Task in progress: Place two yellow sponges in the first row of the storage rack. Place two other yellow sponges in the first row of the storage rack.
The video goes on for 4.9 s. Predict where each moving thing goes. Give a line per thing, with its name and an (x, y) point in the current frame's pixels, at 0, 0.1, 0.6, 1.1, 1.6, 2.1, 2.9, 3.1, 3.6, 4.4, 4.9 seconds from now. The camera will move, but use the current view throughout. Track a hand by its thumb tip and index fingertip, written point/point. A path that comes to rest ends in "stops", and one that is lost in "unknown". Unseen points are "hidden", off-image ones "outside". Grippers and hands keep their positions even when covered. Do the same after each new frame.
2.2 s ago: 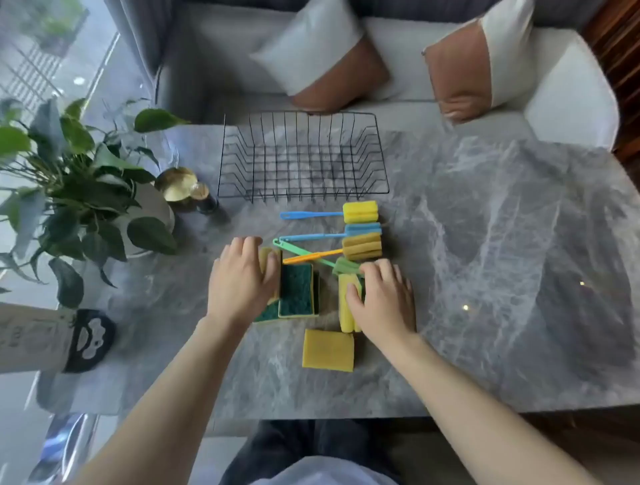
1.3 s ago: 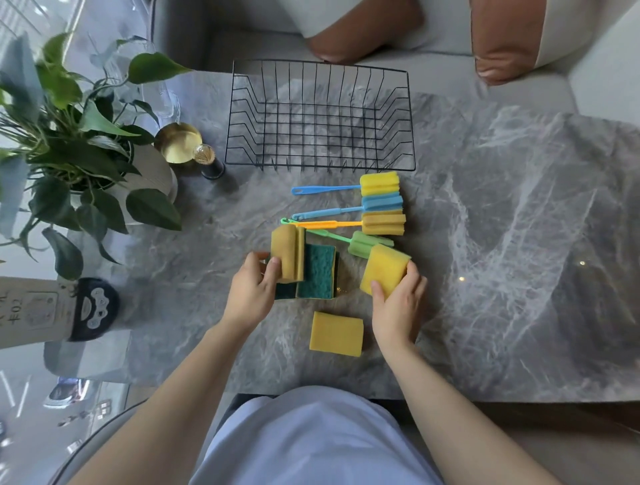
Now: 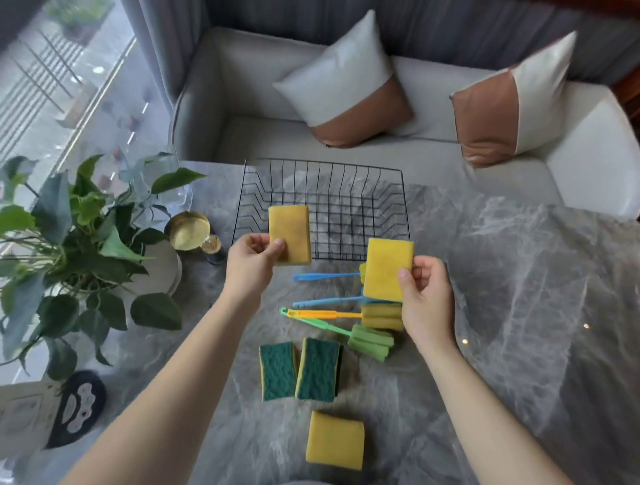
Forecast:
dark yellow sponge: (290, 234) (294, 214) (300, 201) (274, 198) stops
bright yellow sponge: (388, 269) (386, 246) (362, 205) (330, 204) (309, 202) (303, 201) stops
stained yellow sponge with green pad: (318, 369) (318, 369) (318, 369) (318, 369) (318, 369) (318, 369) (318, 369) (318, 369) (320, 362) (320, 354) (291, 349)
yellow sponge: (335, 440) (335, 440) (335, 440) (335, 440) (335, 440) (335, 440) (335, 440) (335, 440) (341, 427) (378, 399) (377, 399)
left hand: (279, 239)/(277, 241) (284, 217)/(283, 220) (290, 200)/(286, 201) (267, 223)/(245, 198) (266, 227)/(242, 203) (267, 227)/(243, 202) (281, 369)/(269, 347) (300, 383)/(287, 370) (315, 377)/(296, 376) (323, 365)/(305, 356) (289, 378)/(277, 345)
right hand: (402, 269)/(409, 264) (400, 245)/(407, 238) (374, 199)/(379, 195) (340, 197)/(344, 196) (318, 196)/(324, 195) (313, 196)/(316, 193) (364, 348)/(366, 339) (350, 414)/(356, 396) (343, 437)/(360, 421) (376, 403)/(397, 410) (376, 404)/(396, 407)

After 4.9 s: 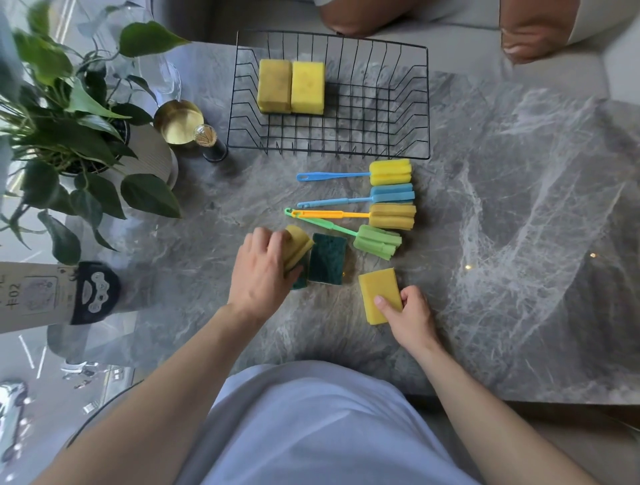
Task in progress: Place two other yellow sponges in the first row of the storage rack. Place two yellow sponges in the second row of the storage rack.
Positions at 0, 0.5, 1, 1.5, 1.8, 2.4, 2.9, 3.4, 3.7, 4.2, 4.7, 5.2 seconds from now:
stained yellow sponge with green pad: (295, 247) (302, 265) (303, 265) (329, 157) (349, 96) (344, 93) (342, 90) stops
yellow sponge: (380, 295) (380, 296) (381, 292) (412, 181) (431, 121) (404, 89) (382, 91) (372, 91) stops
dark yellow sponge with green pad: (299, 279) (299, 279) (299, 279) (299, 279) (299, 279) (299, 279) (299, 279) (299, 279) (299, 279) (299, 279) (299, 279) (286, 268)
left hand: (294, 271)/(280, 240) (291, 264)/(286, 245) (295, 261)/(286, 266) (320, 153)/(315, 162) (340, 88)/(335, 96) (332, 84)/(324, 83) (325, 92)/(325, 84) (335, 100)/(331, 77) (333, 98)/(329, 76) (333, 96)/(323, 69) (279, 234)/(260, 216) (289, 270)/(266, 277)
right hand: (379, 299)/(398, 302) (377, 296)/(394, 300) (389, 293)/(396, 299) (423, 184)/(428, 187) (443, 121)/(448, 125) (412, 86)/(419, 91) (392, 86)/(403, 89) (384, 89)/(394, 87) (371, 99)/(384, 83) (372, 96)/(388, 76) (353, 220)/(359, 214) (321, 263)/(344, 262)

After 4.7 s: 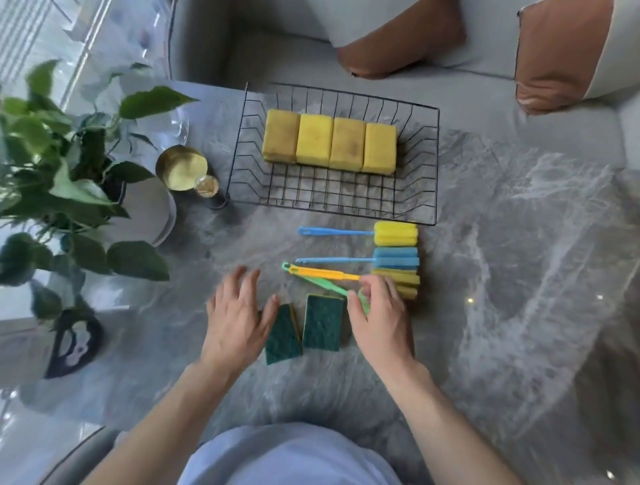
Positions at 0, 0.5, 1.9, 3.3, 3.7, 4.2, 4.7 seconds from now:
dark yellow sponge with green pad: (282, 333) (279, 328) (266, 323) (286, 137) (283, 122) (279, 121) (278, 120)
yellow sponge with green pad: (323, 322) (316, 322) (336, 323) (363, 177) (348, 136) (318, 125) (313, 122)
left hand: (272, 299)/(254, 276) (281, 334)/(256, 339) (266, 339)/(248, 305) (277, 137)/(270, 131) (276, 117)/(269, 109) (261, 127)/(250, 109) (264, 128)/(253, 112)
right hand: (352, 293)/(358, 285) (315, 330)/(339, 329) (322, 334)/(346, 334) (374, 185)/(385, 171) (359, 139)/(370, 131) (328, 126)/(337, 123) (321, 124)/(335, 123)

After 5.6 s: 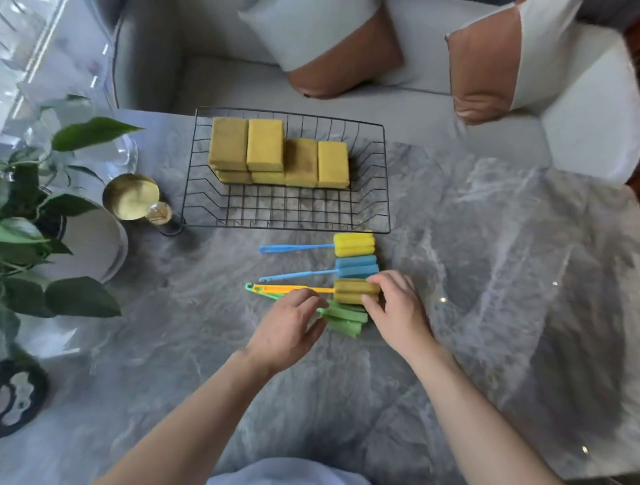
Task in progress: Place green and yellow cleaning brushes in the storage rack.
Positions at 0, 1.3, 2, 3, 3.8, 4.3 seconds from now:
green sponge brush: (318, 310) (283, 315) (270, 229) (302, 216) (304, 219) (307, 217)
yellow brush with orange handle: (320, 290) (336, 275) (303, 191) (310, 184) (312, 184) (328, 193)
left hand: (322, 320)/(322, 310) (314, 323)/(323, 302) (307, 236)/(318, 214) (328, 217)/(330, 201) (334, 221)/(316, 208) (316, 223)/(307, 214)
right hand: (367, 300)/(370, 286) (390, 278)/(393, 279) (344, 189)/(345, 190) (346, 190)/(348, 189) (340, 215)/(347, 193) (357, 214)/(363, 198)

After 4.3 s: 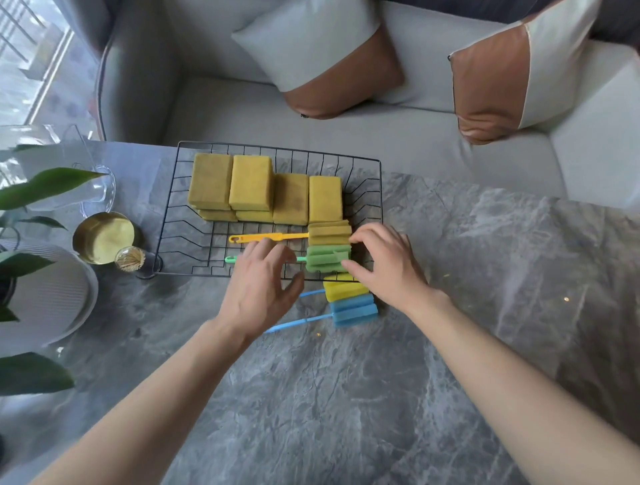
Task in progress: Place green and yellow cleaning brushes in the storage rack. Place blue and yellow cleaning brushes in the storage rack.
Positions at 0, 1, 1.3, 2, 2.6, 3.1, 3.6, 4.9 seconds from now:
blue sponge brush: (319, 318) (323, 322) (323, 354) (346, 391) (327, 240) (302, 231) (302, 229) (301, 236)
yellow brush with blue handle: (314, 292) (314, 300) (299, 318) (292, 337) (241, 290) (280, 261) (303, 258) (304, 258)
left hand: (299, 275)/(289, 264) (333, 300)/(322, 285) (317, 317)/(316, 298) (324, 336)/(321, 315) (284, 286)/(288, 262) (321, 267)/(325, 245) (338, 265)/(341, 241) (343, 265)/(334, 214)
right hand: (345, 262)/(353, 243) (364, 339)/(369, 320) (369, 358)/(365, 340) (391, 385)/(390, 373) (371, 252)/(372, 238) (339, 239)/(349, 227) (344, 233)/(348, 221) (351, 257)/(353, 214)

